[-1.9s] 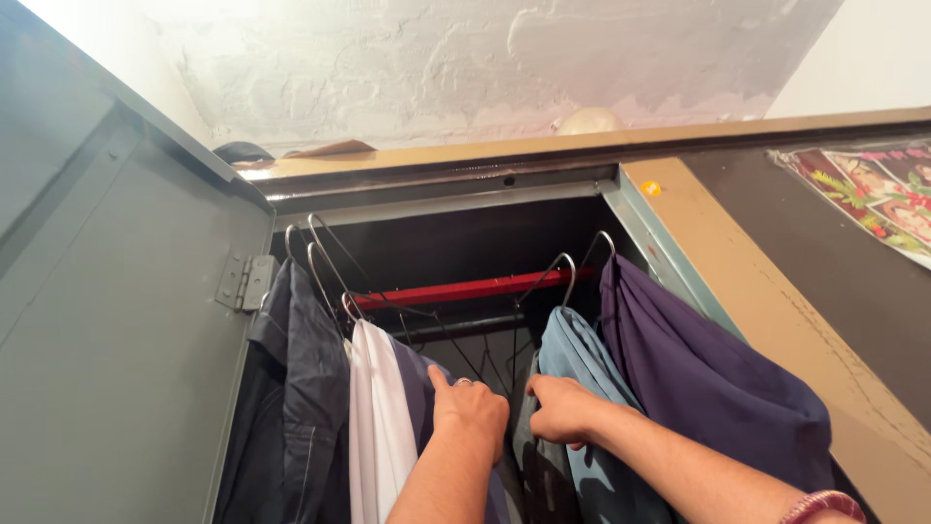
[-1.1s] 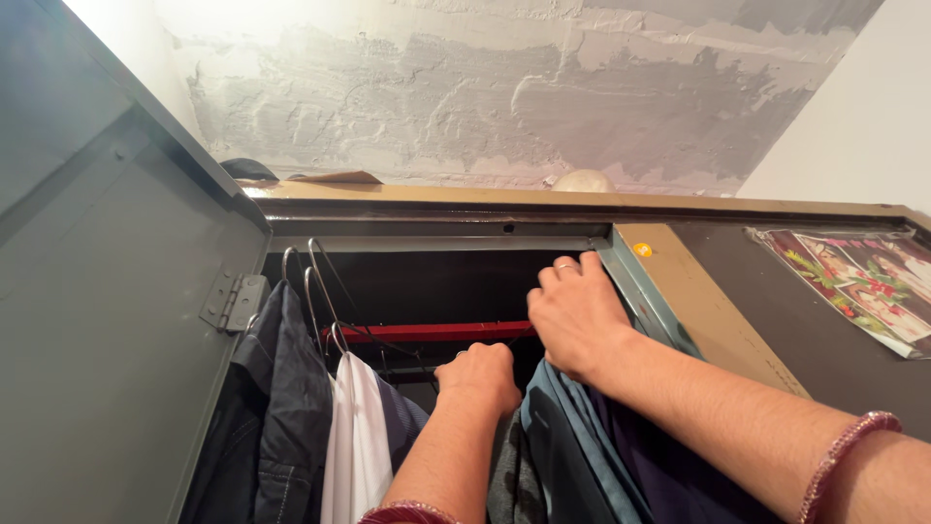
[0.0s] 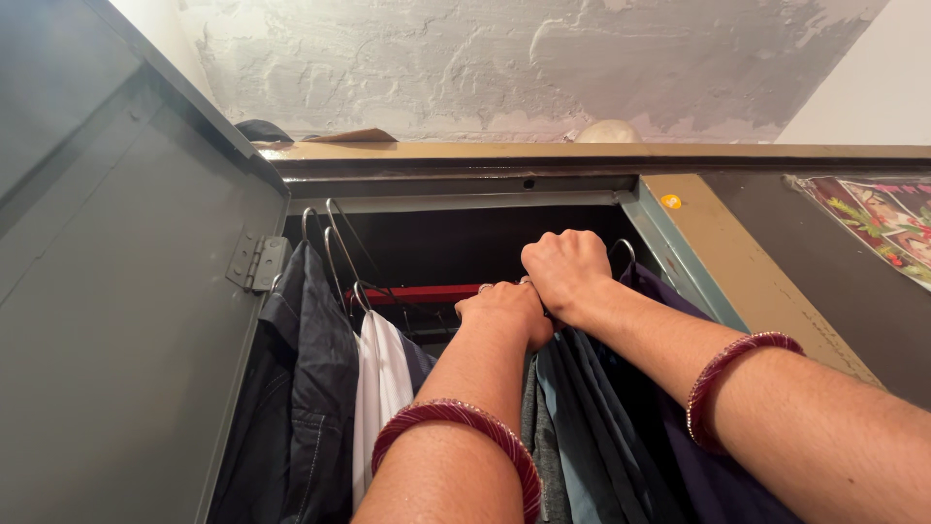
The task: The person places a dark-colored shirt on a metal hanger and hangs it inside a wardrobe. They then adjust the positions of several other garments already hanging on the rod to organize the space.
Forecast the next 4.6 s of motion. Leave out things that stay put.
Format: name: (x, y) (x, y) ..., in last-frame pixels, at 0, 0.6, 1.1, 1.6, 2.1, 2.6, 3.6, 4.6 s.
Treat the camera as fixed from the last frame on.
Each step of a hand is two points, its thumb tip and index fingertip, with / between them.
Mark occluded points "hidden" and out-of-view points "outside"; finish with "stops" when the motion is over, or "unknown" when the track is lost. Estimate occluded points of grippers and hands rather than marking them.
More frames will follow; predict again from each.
light blue trousers on hanger: (589, 429) (581, 418) (569, 419) (559, 416) (536, 406) (527, 417) (524, 424) (564, 432)
purple garment on hanger: (698, 422) (698, 422) (698, 422) (698, 422) (698, 422) (698, 422) (676, 383) (684, 381)
left hand: (545, 328)/(527, 297) (488, 324)/(511, 287) (477, 320)/(499, 288) (472, 331)/(489, 292) (459, 338)/(470, 314) (444, 338)/(459, 303) (527, 307)/(521, 305) (556, 330)/(557, 314)
right hand: (550, 289)/(553, 280) (525, 288)/(537, 276) (528, 283)/(529, 279) (524, 287)/(520, 282) (496, 287)/(497, 283) (477, 291)/(486, 288) (574, 249)/(575, 228) (604, 257)/(601, 260)

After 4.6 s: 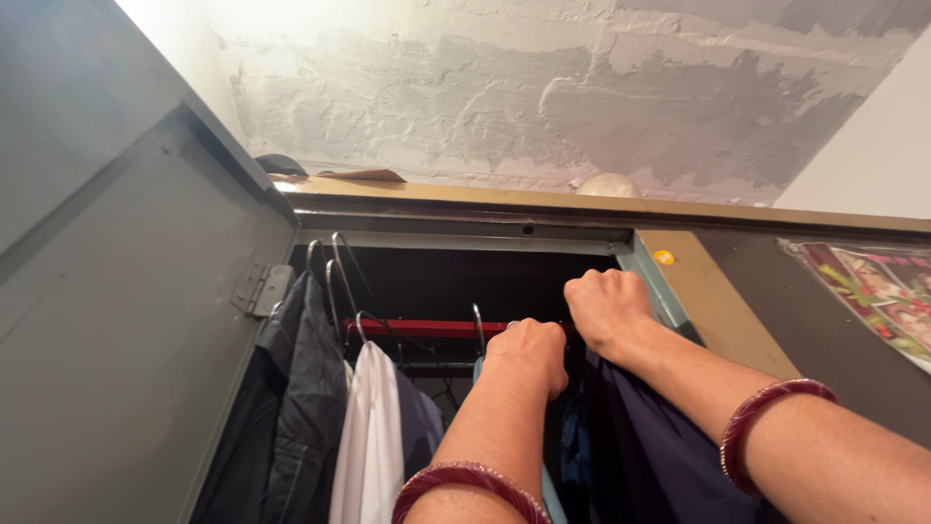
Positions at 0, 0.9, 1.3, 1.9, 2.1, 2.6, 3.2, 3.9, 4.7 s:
light blue trousers on hanger: (547, 488) (547, 488) (547, 488) (516, 470) (532, 470) (532, 470) (532, 470) (505, 434) (504, 427)
purple garment on hanger: (662, 444) (657, 467) (650, 473) (640, 465) (645, 453) (630, 436) (634, 442) (630, 451) (608, 453)
left hand: (544, 380)/(546, 364) (546, 373)/(542, 350) (511, 364)/(519, 337) (494, 333)/(473, 312) (507, 339)/(491, 295) (535, 327)/(533, 323) (552, 333)/(546, 324) (485, 325)/(465, 299) (484, 361)/(475, 334)
right hand: (596, 311)/(593, 313) (578, 318)/(575, 313) (546, 314)/(549, 290) (561, 316)/(561, 309) (562, 315)/(563, 311) (562, 311)/(564, 310) (576, 309)/(579, 310) (496, 291)/(509, 302) (482, 307)/(488, 324)

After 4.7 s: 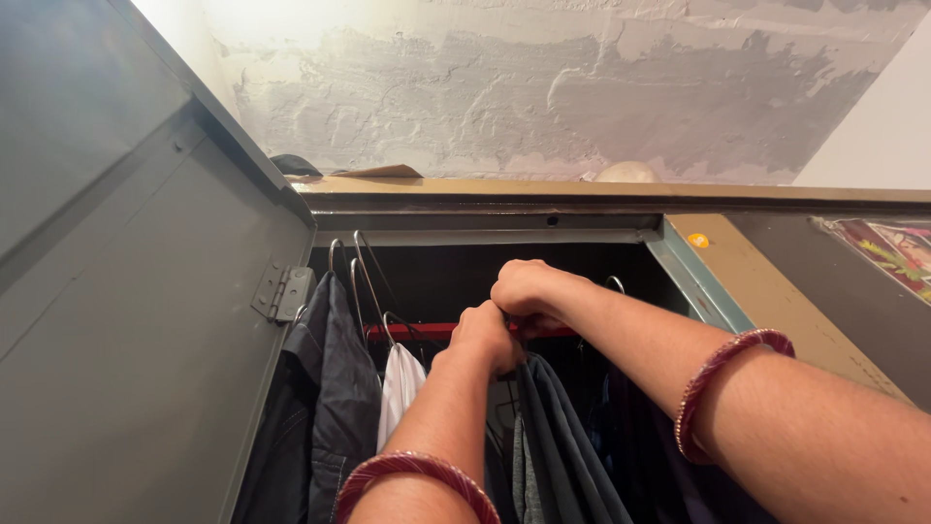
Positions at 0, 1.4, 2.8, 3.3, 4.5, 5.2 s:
light blue trousers on hanger: (560, 437) (585, 408) (599, 427) (597, 423) (602, 401) (582, 392)
purple garment on hanger: (662, 458) (662, 458) (722, 420) (711, 414) (708, 403) (689, 390)
left hand: (517, 362)/(504, 334) (568, 330)/(556, 291) (573, 329)/(562, 279) (576, 320)/(577, 295) (561, 332)/(564, 313) (579, 330)/(586, 310)
right hand: (511, 304)/(517, 323) (558, 293)/(570, 287) (588, 288)/(598, 307) (594, 285)/(597, 283) (597, 283)/(589, 280) (585, 273)/(596, 263)

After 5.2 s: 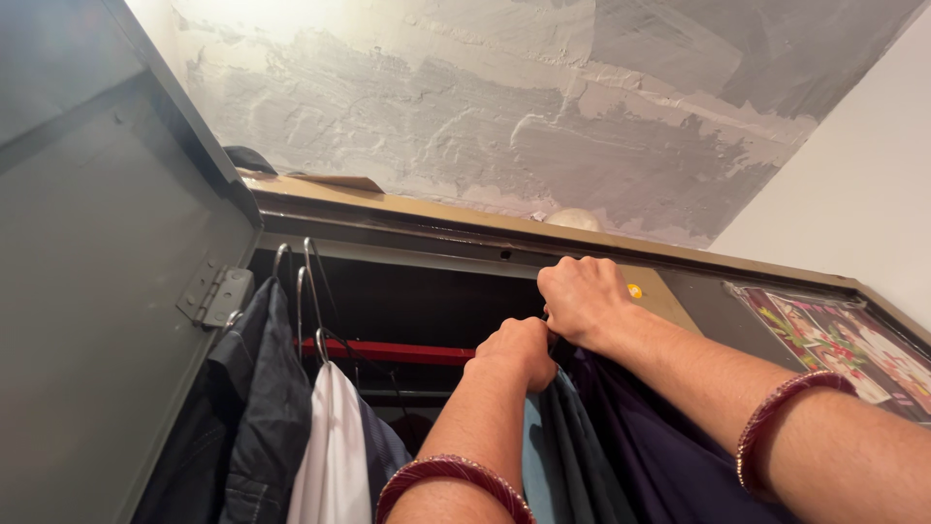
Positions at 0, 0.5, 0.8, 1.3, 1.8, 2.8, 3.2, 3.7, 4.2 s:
light blue trousers on hanger: (564, 451) (566, 476) (579, 495) (594, 515) stops
purple garment on hanger: (655, 451) (673, 475) (682, 453) stops
white and slate garment on hanger: (337, 451) (337, 451) (337, 451) (393, 510) outside (426, 515) (496, 493) (516, 484) (517, 464)
left hand: (542, 374)/(550, 353) (520, 381)/(540, 354) (499, 362)/(497, 348) (385, 344)/(393, 328) (369, 325)/(375, 309) (384, 362)/(387, 337) (403, 381)/(406, 353) (476, 365)/(474, 343) (466, 366)/(470, 350)
right hand: (553, 314)/(565, 306) (550, 319)/(560, 310) (521, 349)/(519, 336) (489, 356)/(482, 351) (338, 379)/(361, 382) (414, 361)/(418, 354) (489, 345)/(482, 344) (495, 334)/(496, 329) (501, 322)/(504, 324)

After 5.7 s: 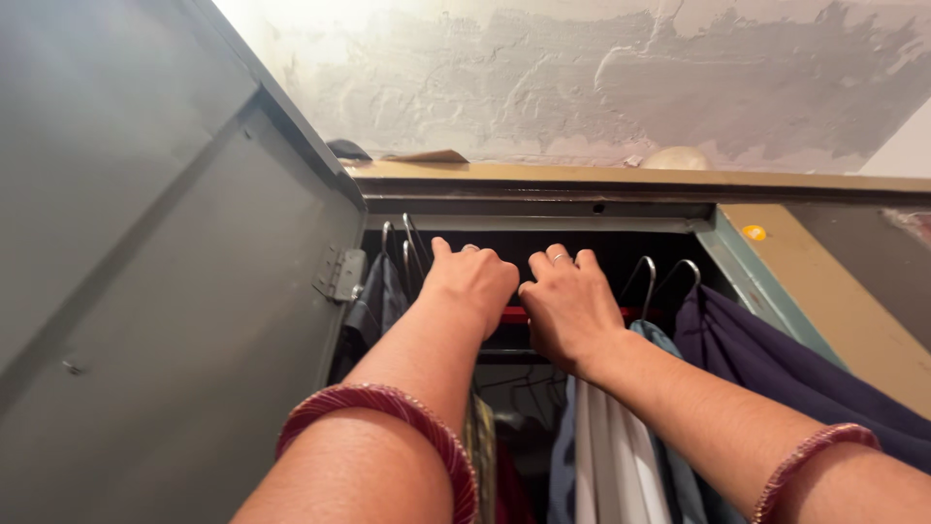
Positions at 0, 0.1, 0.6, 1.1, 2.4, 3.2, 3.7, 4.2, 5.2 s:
dark plaid shirt on hanger: (482, 451) (482, 451) (486, 432) (493, 430) hidden hidden hidden hidden (546, 475)
left hand: (483, 302)/(491, 299) (471, 302)/(478, 298) (460, 283)/(462, 261) (454, 263)/(462, 247) (492, 266)/(475, 256) (496, 285)/(490, 281) (485, 300)/(483, 287) (497, 315)/(493, 297) (511, 325)/(497, 305)
right hand: (544, 323)/(545, 313) (540, 326)/(543, 318) (480, 307)/(467, 294) (450, 316)/(455, 307) (471, 368)/(483, 365) (453, 390)/(465, 390) (451, 409)/(465, 410) (467, 392)/(483, 393) (510, 341)/(503, 363)

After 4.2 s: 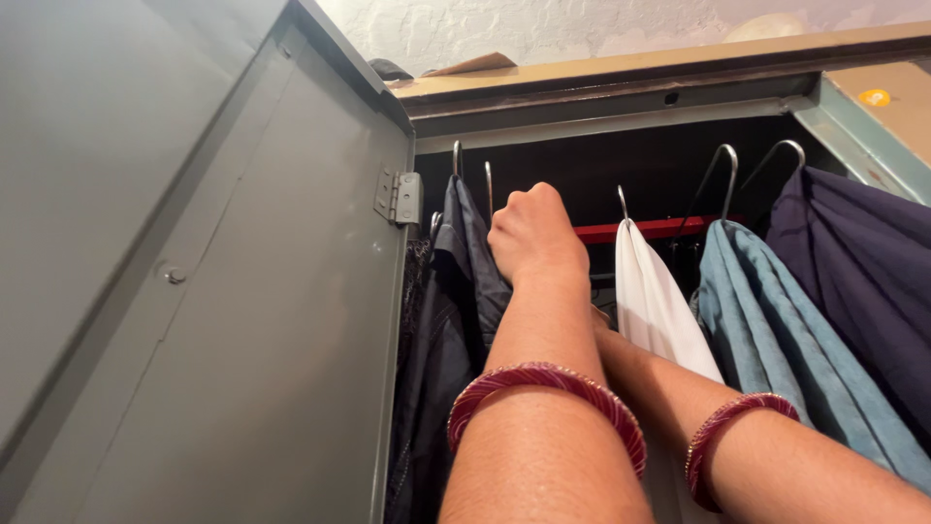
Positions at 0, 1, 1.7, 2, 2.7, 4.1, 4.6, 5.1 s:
dark plaid shirt on hanger: hidden (618, 416) (596, 448) (598, 450) (600, 455) (602, 393) (604, 373) (626, 368)
left hand: (552, 243)/(546, 223) (570, 253)/(552, 233) (557, 265)/(541, 239) (572, 253)/(555, 227) (564, 258)/(550, 237) (622, 127)/(566, 235) (587, 142)/(555, 251) (603, 161)/(564, 220)
right hand: (523, 331)/(540, 332) (570, 271)/(563, 297) (537, 323)/(548, 324) (519, 337)/(534, 338) (537, 324)/(555, 336) (578, 212)/(583, 243) (559, 256)/(568, 263) (582, 239)/(590, 241)

